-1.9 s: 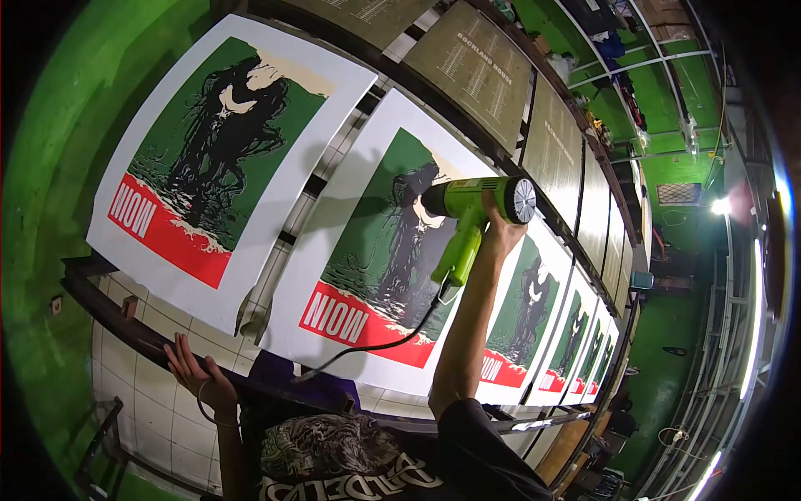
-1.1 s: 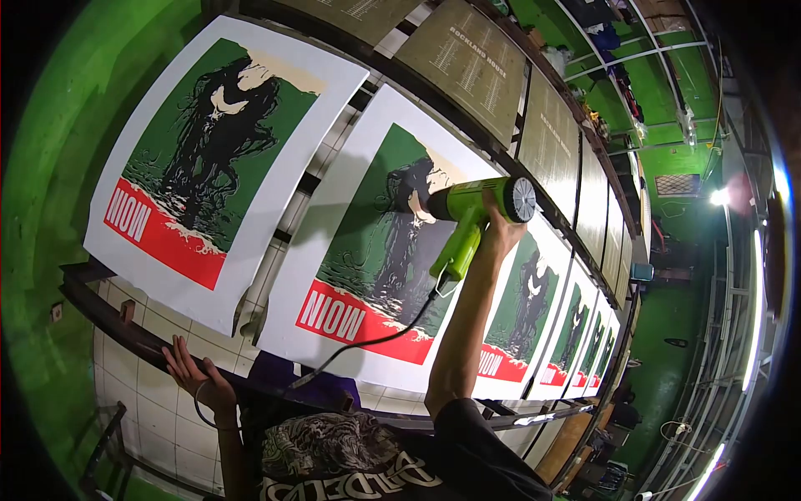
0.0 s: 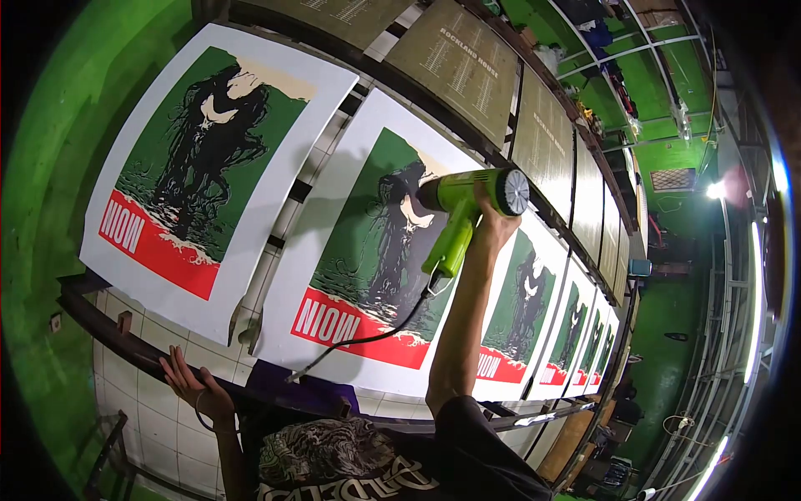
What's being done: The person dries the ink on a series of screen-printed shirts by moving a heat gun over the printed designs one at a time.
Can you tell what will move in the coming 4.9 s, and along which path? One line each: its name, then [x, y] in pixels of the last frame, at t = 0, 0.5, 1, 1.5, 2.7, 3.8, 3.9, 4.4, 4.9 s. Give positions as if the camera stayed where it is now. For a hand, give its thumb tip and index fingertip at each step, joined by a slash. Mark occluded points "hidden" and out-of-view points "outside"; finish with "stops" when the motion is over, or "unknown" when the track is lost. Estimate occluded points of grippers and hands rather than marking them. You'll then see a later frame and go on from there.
green heat gun: [466, 204] [467, 209] [468, 210] [471, 209] [476, 208] [494, 216] [491, 214] [492, 209] [494, 202]
right hand: [477, 185]/[493, 177] [478, 191]/[496, 181] [480, 192]/[496, 187] [482, 189]/[499, 181] [491, 190]/[506, 183] [505, 197]/[523, 191] [500, 195]/[520, 189] [507, 191]/[523, 185] [507, 183]/[519, 176]

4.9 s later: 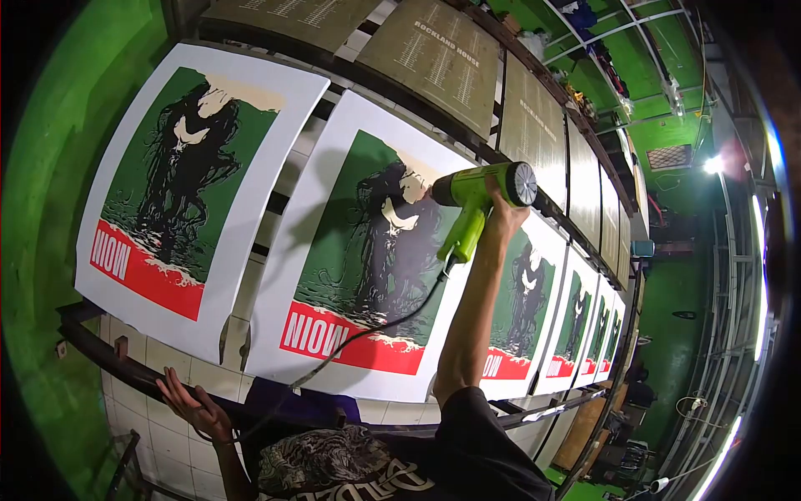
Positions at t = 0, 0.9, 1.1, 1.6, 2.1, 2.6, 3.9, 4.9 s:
green heat gun: [476, 199] [473, 193] [465, 181] [455, 171] [462, 185] [467, 212] [481, 228] [465, 243]
right hand: [487, 177]/[502, 168] [485, 174]/[503, 161] [481, 160]/[496, 148] [465, 146]/[480, 139] [472, 158]/[487, 149] [474, 192]/[493, 181] [495, 207]/[512, 200] [472, 222]/[491, 213]

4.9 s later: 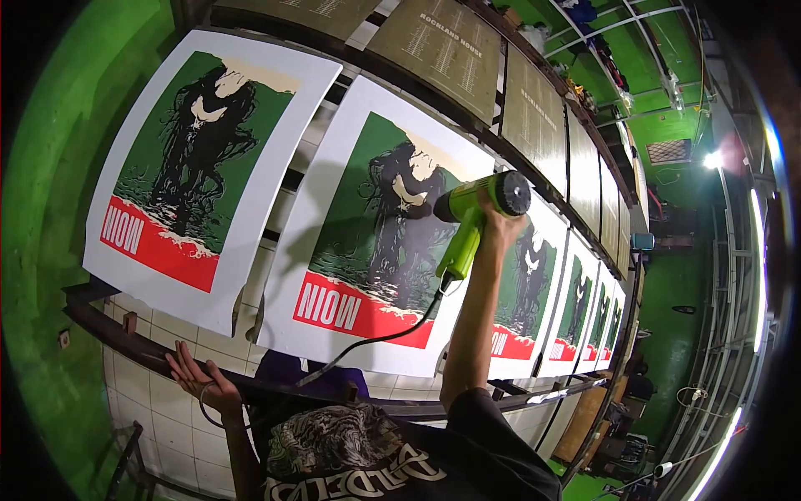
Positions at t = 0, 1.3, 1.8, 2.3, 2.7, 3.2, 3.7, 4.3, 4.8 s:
green heat gun: [474, 210] [431, 201] [425, 194] [426, 191] [424, 190] [421, 188] [425, 177] stops
right hand: [481, 191]/[497, 184] [437, 182]/[453, 170] [433, 174]/[447, 161] [432, 173]/[450, 158] [425, 171]/[443, 159] [425, 169]/[443, 157] [432, 153]/[449, 141] [426, 146]/[445, 137] [427, 153]/[446, 139]

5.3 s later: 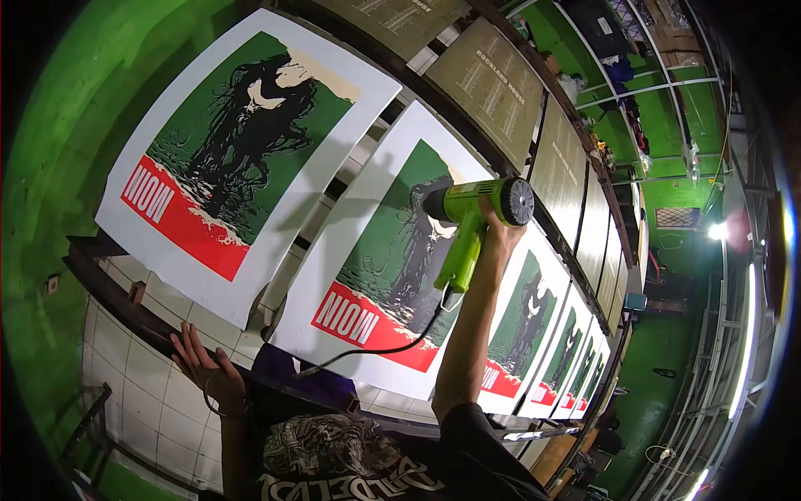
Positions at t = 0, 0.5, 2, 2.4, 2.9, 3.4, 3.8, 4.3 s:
green heat gun: [472, 215] [470, 215] [462, 212] [468, 196] [466, 196] [469, 194] [467, 203] [469, 219]
right hand: [482, 192]/[500, 184] [479, 199]/[501, 179] [472, 192]/[488, 182] [478, 177]/[494, 166] [481, 176]/[495, 164] [478, 175]/[492, 166] [478, 184]/[493, 174] [483, 202]/[505, 187]

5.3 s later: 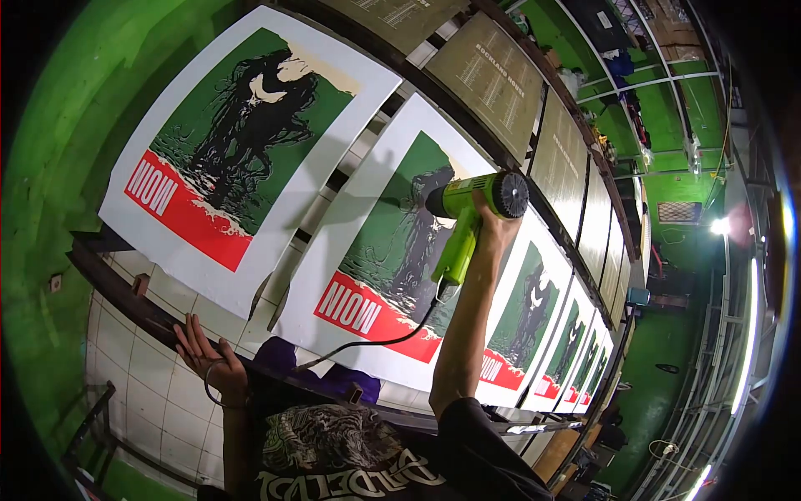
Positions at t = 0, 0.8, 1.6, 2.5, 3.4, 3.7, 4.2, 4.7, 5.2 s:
green heat gun: [469, 210] [472, 203] [477, 210] [480, 228] [479, 240] stops
right hand: [476, 191]/[493, 182] [484, 182]/[499, 174] [488, 188]/[504, 181] [487, 214]/[514, 199] [483, 236]/[513, 207] [477, 233]/[498, 216] [480, 228]/[499, 221] [490, 227]/[514, 213] [487, 226]/[530, 208]

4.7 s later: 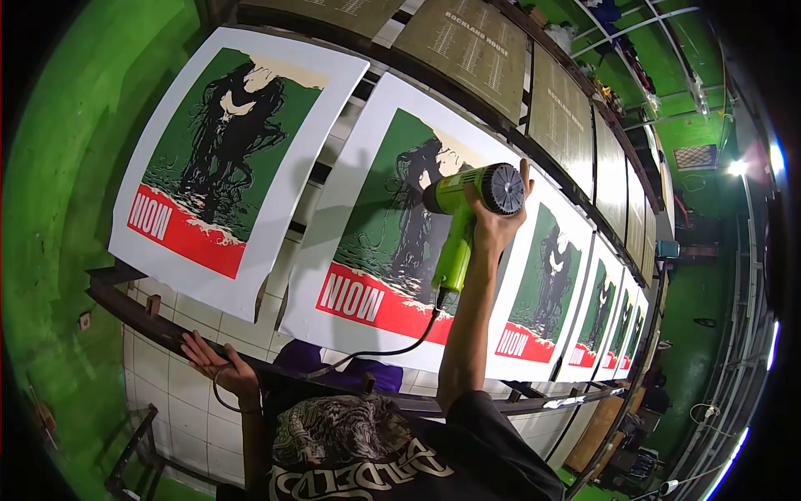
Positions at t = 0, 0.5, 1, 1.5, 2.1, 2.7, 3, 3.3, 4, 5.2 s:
green heat gun: [466, 205] [467, 206] [466, 198] [462, 193] [463, 196] [471, 202] [469, 197] [471, 200] [461, 190] [435, 183]
right hand: [469, 191]/[497, 172] [470, 190]/[516, 163] [472, 180]/[519, 158] [472, 173]/[512, 153] [474, 175]/[498, 162] [485, 176]/[514, 168] [483, 172]/[507, 165] [486, 178]/[511, 170] [475, 163]/[498, 155] [435, 157]/[463, 145]

